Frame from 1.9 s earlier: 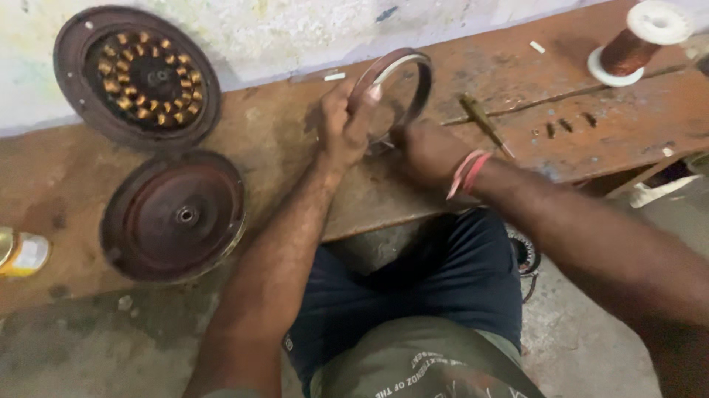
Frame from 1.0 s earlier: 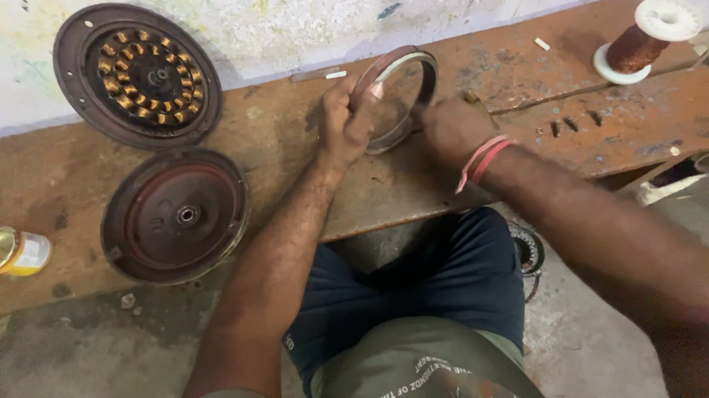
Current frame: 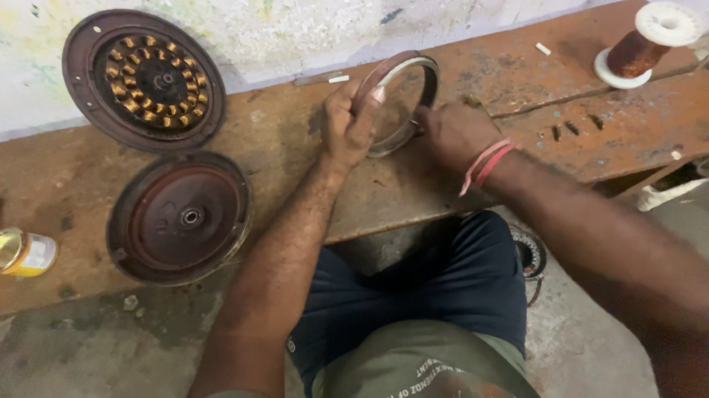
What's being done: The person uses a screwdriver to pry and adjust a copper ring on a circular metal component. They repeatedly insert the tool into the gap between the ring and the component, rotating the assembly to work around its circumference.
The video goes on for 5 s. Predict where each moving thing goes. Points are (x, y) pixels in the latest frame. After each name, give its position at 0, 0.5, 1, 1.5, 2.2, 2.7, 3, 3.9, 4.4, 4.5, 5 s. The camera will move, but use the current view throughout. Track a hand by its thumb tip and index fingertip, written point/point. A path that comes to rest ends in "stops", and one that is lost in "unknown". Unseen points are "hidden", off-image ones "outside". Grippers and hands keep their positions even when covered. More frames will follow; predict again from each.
green-handled screwdriver: (414, 123) (390, 148) hidden hidden (478, 101) (534, 115) (478, 117) (439, 97) (448, 98) (432, 103) (444, 98)
right hand: (424, 132)/(424, 130) (410, 150)/(405, 145) (416, 140)/(415, 135) (411, 143)/(410, 143) (487, 75)/(481, 67) (502, 80)/(501, 81) (433, 119)/(421, 117) (403, 128)/(411, 129) (404, 117)/(412, 115) (399, 123)/(405, 117) (402, 120)/(411, 116)

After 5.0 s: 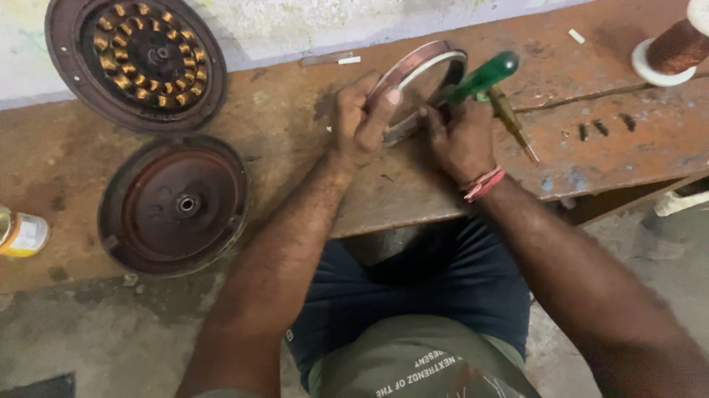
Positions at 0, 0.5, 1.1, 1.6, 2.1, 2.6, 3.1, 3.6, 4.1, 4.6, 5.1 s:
green-handled screwdriver: (466, 90) (449, 84) (447, 86) (463, 89) (448, 95) (461, 86) (455, 85) (464, 78) (457, 81) (459, 81) (472, 78)
left hand: (394, 90)/(389, 108) (388, 89)/(399, 96) (390, 91)/(399, 98) (397, 91)/(392, 106) (390, 89)/(396, 98) (396, 89)/(393, 102) (391, 87)/(394, 99) (394, 90)/(390, 106) (390, 92)/(401, 88) (394, 89)/(396, 99) (392, 90)/(391, 103)
right hand: (418, 112)/(428, 107) (411, 118)/(417, 113) (412, 118)/(418, 113) (418, 112)/(424, 107) (409, 117)/(420, 107) (419, 110)/(427, 101) (411, 118)/(416, 103) (415, 109)/(423, 112) (411, 117)/(416, 115) (414, 113)/(424, 117) (425, 106)/(431, 107)

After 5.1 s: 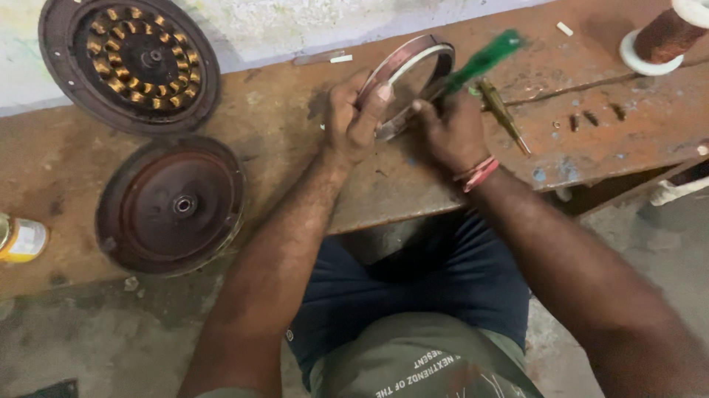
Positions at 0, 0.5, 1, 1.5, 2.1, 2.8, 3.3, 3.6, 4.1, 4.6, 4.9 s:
green-handled screwdriver: (465, 74) (443, 85) (450, 80) (445, 81) (556, 54) (525, 54) (530, 81) stops
left hand: (386, 88)/(386, 101) (385, 90)/(391, 95) (384, 90)/(390, 94) (383, 90)/(391, 93) (379, 85)/(385, 96) (381, 89)/(385, 102) (386, 87)/(390, 104) (374, 78)/(388, 85) (374, 79)/(384, 91) stops
right hand: (421, 104)/(427, 105) (407, 111)/(408, 93) (406, 109)/(417, 107) (408, 114)/(415, 110) (550, 85)/(561, 84) (490, 100)/(501, 90) (452, 135)/(454, 119) (418, 130)/(414, 116) (409, 144)/(404, 136) (419, 135)/(408, 115) (399, 143)/(391, 132)

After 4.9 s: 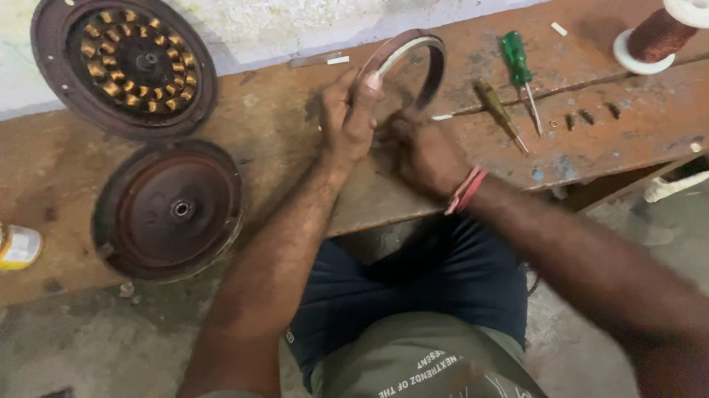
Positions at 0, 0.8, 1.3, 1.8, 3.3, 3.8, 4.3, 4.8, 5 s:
left hand: (372, 78)/(380, 93) (373, 80)/(383, 85) (376, 80)/(386, 80) (377, 78)/(381, 95) (377, 80)/(384, 90) stops
right hand: (396, 143)/(388, 132) (407, 132)/(400, 125) (419, 126)/(404, 114) (428, 128)/(407, 111) (412, 134)/(397, 120) (394, 141)/(386, 134) (385, 138)/(381, 138) (379, 139)/(376, 140) (422, 129)/(403, 111)

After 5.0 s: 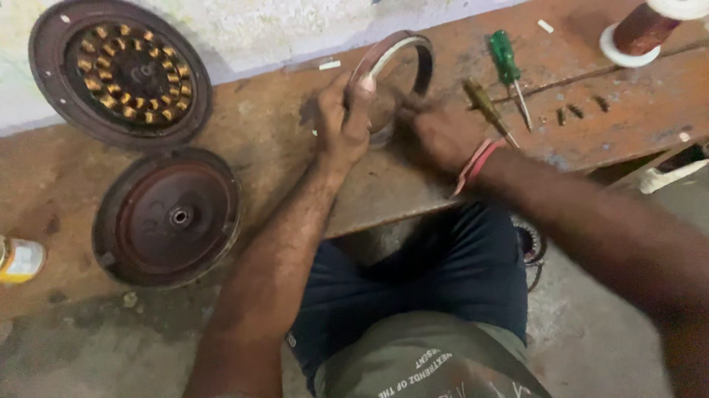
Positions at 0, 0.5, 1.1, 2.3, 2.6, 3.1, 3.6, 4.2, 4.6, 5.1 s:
right hand: (409, 130)/(389, 113) (377, 143)/(371, 122) (384, 148)/(380, 134) (413, 126)/(399, 117) (374, 144)/(369, 139) (385, 143)/(382, 133) (406, 139)/(396, 125) (393, 146)/(382, 134) (411, 141)/(402, 123) (410, 140)/(405, 120)

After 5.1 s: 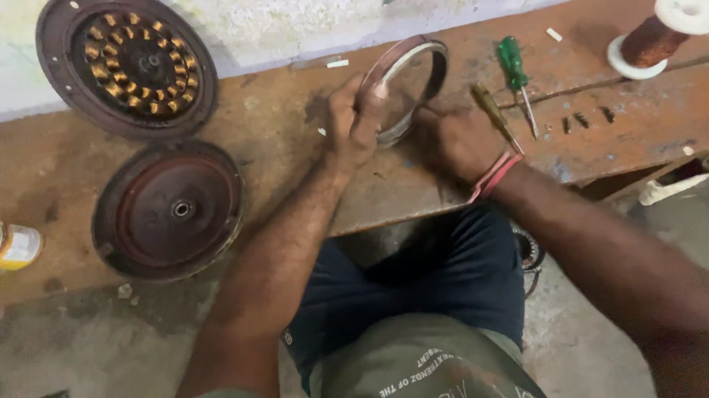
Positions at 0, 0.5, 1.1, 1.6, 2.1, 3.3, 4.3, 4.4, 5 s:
copper-coloured metal rotor ring: (402, 90) (404, 89) (407, 90) (415, 91) (420, 96) (422, 89) (415, 92) stops
folded green sandpaper strip: hidden hidden hidden (455, 118) (469, 123) hidden hidden hidden hidden
left hand: (380, 89)/(386, 97) (381, 85)/(387, 87) (381, 90)/(385, 95) (396, 81)/(404, 50) (437, 61)/(425, 70) (405, 97)/(414, 95) (395, 94)/(406, 93) stops
right hand: (420, 141)/(417, 121) (421, 146)/(418, 123) (410, 144)/(401, 131) (467, 124)/(459, 122) (495, 114)/(481, 107) (464, 132)/(459, 101) (433, 117)/(425, 103) (433, 125)/(427, 108) (448, 126)/(426, 105)

